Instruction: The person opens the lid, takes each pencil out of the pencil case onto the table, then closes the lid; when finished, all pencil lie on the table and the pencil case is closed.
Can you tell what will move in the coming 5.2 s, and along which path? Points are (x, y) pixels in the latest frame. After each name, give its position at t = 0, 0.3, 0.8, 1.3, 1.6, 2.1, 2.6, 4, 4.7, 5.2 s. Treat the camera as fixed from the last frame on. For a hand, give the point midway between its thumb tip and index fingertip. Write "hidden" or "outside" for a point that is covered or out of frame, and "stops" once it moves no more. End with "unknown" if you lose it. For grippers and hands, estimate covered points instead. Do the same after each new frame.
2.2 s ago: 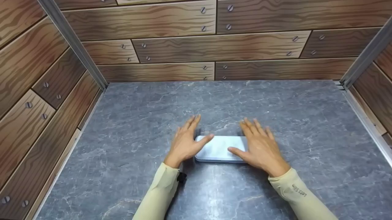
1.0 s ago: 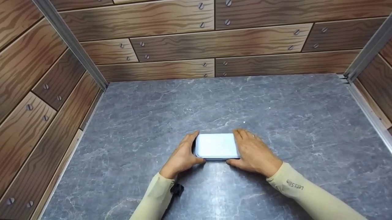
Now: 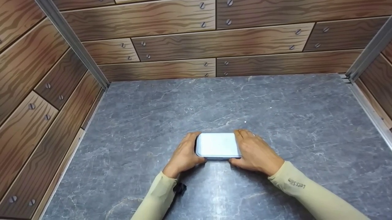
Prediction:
light blue pencil case lid: (225, 145) (224, 144) (225, 144) (227, 136) (228, 130) (228, 129) (227, 126) (227, 121) stops
right hand: (238, 147) (238, 147) (238, 147) (246, 140) (253, 131) (254, 119) (254, 123) (239, 137) (238, 142) (237, 143)

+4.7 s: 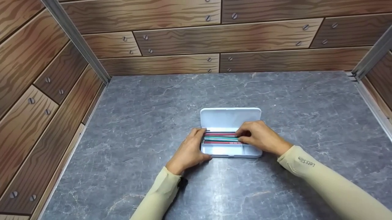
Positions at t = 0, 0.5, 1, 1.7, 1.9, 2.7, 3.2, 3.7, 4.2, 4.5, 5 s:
green pencil: (228, 139) (228, 139) (229, 137) (252, 127) (265, 131) (278, 144) stops
right hand: (241, 140) (240, 141) (241, 141) (265, 138) (273, 138) (282, 150) (279, 151) (262, 136) (245, 140) stops

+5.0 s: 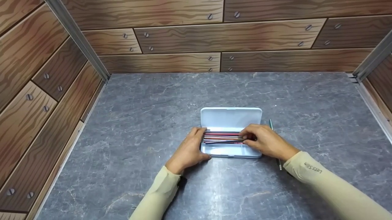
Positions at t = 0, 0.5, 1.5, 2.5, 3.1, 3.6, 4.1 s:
black striped pencil: (230, 141) (230, 140) (231, 138) (281, 125) (286, 137) (283, 142) (281, 143)
right hand: (246, 142) (246, 143) (249, 143) (292, 136) (292, 147) (288, 152) (286, 153)

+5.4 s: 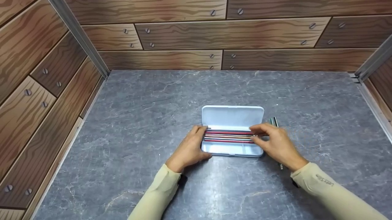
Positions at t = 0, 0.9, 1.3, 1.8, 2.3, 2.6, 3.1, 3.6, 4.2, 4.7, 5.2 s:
green pencil: hidden (229, 141) (229, 140) (230, 139) (250, 129) (273, 124) (296, 128) (296, 136) (290, 139) stops
right hand: (254, 136) (246, 141) (246, 143) (246, 142) (266, 136) (287, 132) (305, 137) (301, 144) (294, 149) (288, 137) (254, 135)

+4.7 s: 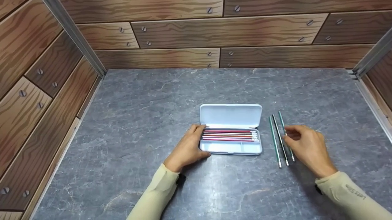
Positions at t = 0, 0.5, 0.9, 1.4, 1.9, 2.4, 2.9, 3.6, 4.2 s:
red striped pencil: hidden hidden hidden hidden (228, 138) (228, 138) (229, 138) (257, 129) (295, 131)
right hand: (286, 134) (252, 133) (244, 136) (245, 138) (245, 140) (244, 143) (245, 144) (274, 140) (305, 142)

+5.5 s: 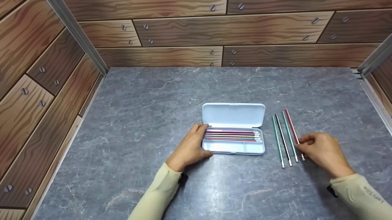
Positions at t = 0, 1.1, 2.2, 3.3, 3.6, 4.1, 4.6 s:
green pencil: (231, 138) (231, 138) (230, 137) (231, 137) (232, 135) (247, 132) (288, 120)
right hand: (300, 146) (249, 134) (247, 140) (246, 143) (248, 141) (263, 139) (302, 133)

